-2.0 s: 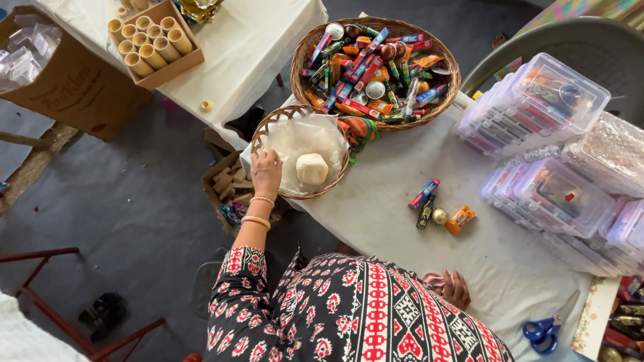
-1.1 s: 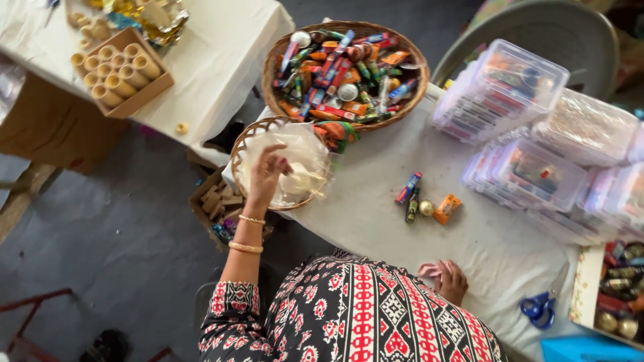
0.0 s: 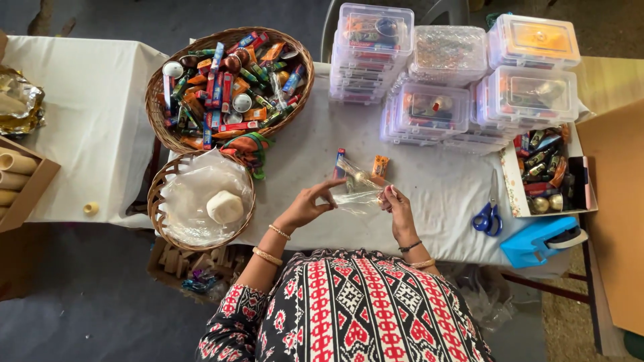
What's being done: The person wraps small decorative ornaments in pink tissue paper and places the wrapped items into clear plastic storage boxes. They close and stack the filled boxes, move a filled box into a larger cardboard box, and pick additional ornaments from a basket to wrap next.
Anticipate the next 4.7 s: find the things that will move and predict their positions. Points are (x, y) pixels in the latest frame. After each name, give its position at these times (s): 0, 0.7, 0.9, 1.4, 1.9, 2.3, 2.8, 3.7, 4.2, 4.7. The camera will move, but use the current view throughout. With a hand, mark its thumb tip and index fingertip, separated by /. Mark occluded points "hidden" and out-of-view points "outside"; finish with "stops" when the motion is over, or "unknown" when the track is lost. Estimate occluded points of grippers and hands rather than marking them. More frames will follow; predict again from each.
small clear plastic bag: (358, 191) (353, 191) (353, 192) (356, 197) (361, 194) (347, 198) (344, 204) (334, 209) (320, 212) (320, 207)
pink cloth: (388, 196) (373, 211) (375, 210) (397, 198) (384, 200) (377, 207) (411, 195) stops
left hand: (333, 209)/(344, 176) (330, 202)/(337, 184) (328, 203)/(333, 184) (322, 203)/(335, 187) (333, 195)/(323, 167) (326, 208)/(326, 204) (323, 215)/(323, 211) (314, 209)/(312, 205) (299, 211)/(298, 209) (298, 199)/(297, 198)
right hand: (388, 187)/(382, 196) (368, 209)/(362, 213) (370, 206)/(370, 214) (392, 192)/(385, 192) (375, 197)/(369, 200) (374, 201)/(366, 206) (370, 193)/(370, 179) (351, 211)/(350, 197) (353, 172)/(352, 165) (350, 172)/(356, 161)

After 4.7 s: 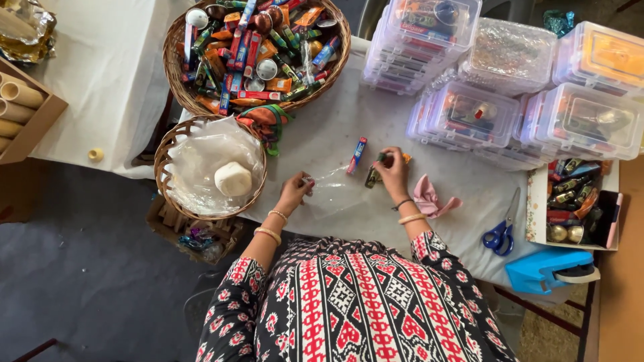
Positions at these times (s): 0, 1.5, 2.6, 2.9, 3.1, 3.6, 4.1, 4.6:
dark green wrapped candy: (375, 173) (336, 200) stops
red and blue candy bar: (356, 156) (356, 156) (354, 159) (353, 162) (370, 151) (392, 199) (348, 188) (340, 189)
left hand: (313, 182)/(312, 180) (323, 178)/(322, 178) (327, 203)/(321, 173) stops
right hand: (372, 164)/(381, 154) (349, 213)/(350, 193) (375, 158)/(367, 144) (366, 161)/(357, 149) (378, 160)/(381, 150) (398, 207)/(399, 194) (366, 195)/(364, 185) (377, 182)/(362, 179)

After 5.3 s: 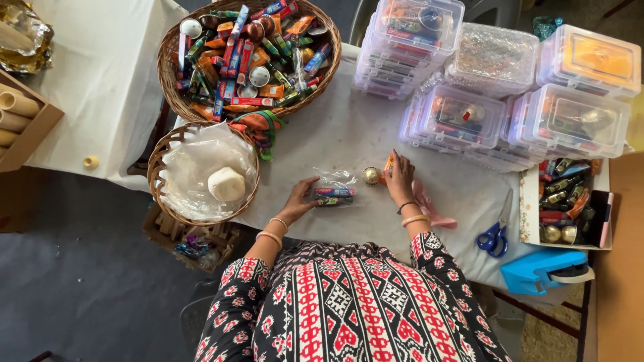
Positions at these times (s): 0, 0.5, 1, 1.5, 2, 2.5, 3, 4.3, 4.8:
orange wrapped candy: (389, 166) (380, 187) (338, 183) (332, 184) (330, 184) (328, 182) (329, 183) (322, 183) (322, 182)
gold foil ball: (371, 176) (371, 176) (371, 176) (371, 176) (371, 176) (371, 176) (372, 180) (340, 180) (337, 180)
right hand: (385, 170)/(395, 149) (383, 184)/(391, 175) (360, 184)/(358, 180) (360, 184)/(356, 181) (346, 193)/(348, 187) (347, 190)/(347, 183) (367, 189)/(375, 171) (346, 191)/(351, 172) (344, 185)/(360, 167)

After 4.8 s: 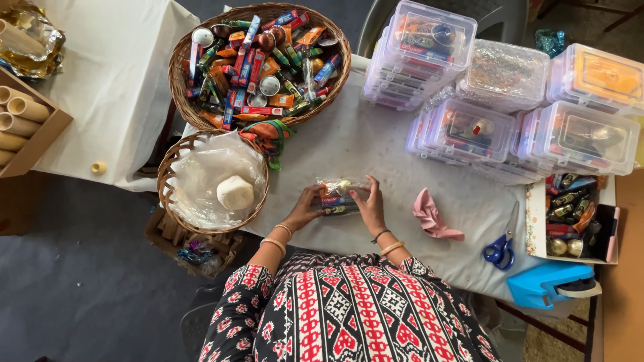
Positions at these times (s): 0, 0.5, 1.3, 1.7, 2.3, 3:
small clear plastic bag: (340, 196) (341, 195) (343, 193) (348, 192) (381, 190) (350, 189)
dark green wrapped candy: (340, 209) (340, 208) (344, 205) hidden hidden (350, 199)
red and blue candy bar: (337, 201) (338, 200) (345, 197) hidden hidden (349, 192)
gold foil ball: (344, 187) (346, 186) (348, 182) (350, 185) (380, 179) (355, 179)
left hand: (325, 214)/(326, 187) (327, 212)/(327, 187) (338, 221)/(336, 185) (348, 214)/(360, 198) (372, 207)/(391, 193) (374, 215)/(396, 200)
right hand: (351, 192)/(366, 174) (349, 193)/(367, 170) (391, 227)/(397, 218) (404, 260)/(408, 250) (415, 271)/(418, 264) (558, 304)/(559, 300)

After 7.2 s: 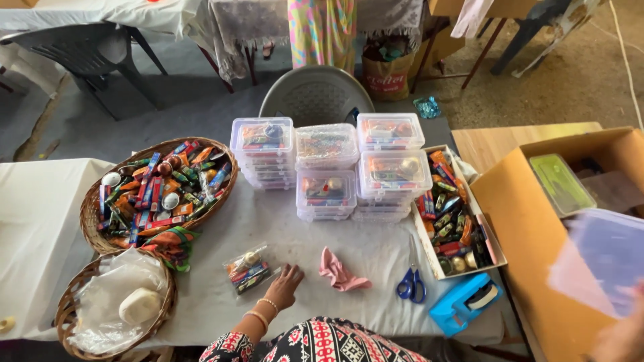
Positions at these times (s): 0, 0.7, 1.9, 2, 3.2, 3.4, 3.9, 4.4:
pink cloth: (341, 273) (341, 273) (275, 234) (259, 259) (295, 250) (267, 284) (293, 239) (313, 259)
empty clear plastic box: hidden (307, 290) (272, 264) (271, 247) (260, 246) (257, 250) (260, 264) (281, 258)
left hand: (289, 293)/(303, 271) (282, 299)/(284, 276) (267, 278)/(266, 254) (261, 272)/(257, 251) (238, 254)/(254, 245) (229, 250)/(263, 246) (245, 270)/(270, 256) (247, 263)/(254, 237)

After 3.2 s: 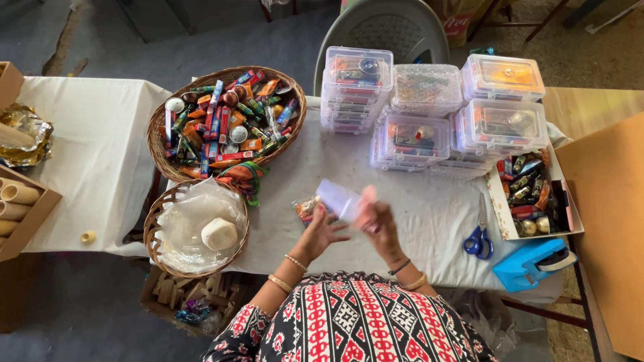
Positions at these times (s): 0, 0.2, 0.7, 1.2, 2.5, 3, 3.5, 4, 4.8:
pink cloth: (366, 208) (342, 239) (368, 197) (375, 218) (365, 178) (367, 217) (357, 238) (349, 253) (435, 214)
empty clear plastic box: (340, 201) (336, 205) (344, 219) (357, 215) (344, 205) (337, 200) (341, 202) (337, 205) (378, 226)
left hand: (320, 208)/(328, 200) (311, 203)/(341, 201) (332, 224)/(351, 212) (336, 217)/(335, 192) (336, 221)/(351, 211) (319, 213)/(336, 201) (320, 214)/(337, 204) (318, 216)/(334, 207) (340, 245)/(340, 233)
right hand: (361, 221)/(372, 201) (342, 253)/(344, 227) (364, 196)/(365, 177) (381, 217)/(378, 207) (360, 207)/(357, 186) (370, 232)/(365, 226) (360, 248)/(357, 239) (359, 252)/(354, 248) (394, 250)/(390, 238)

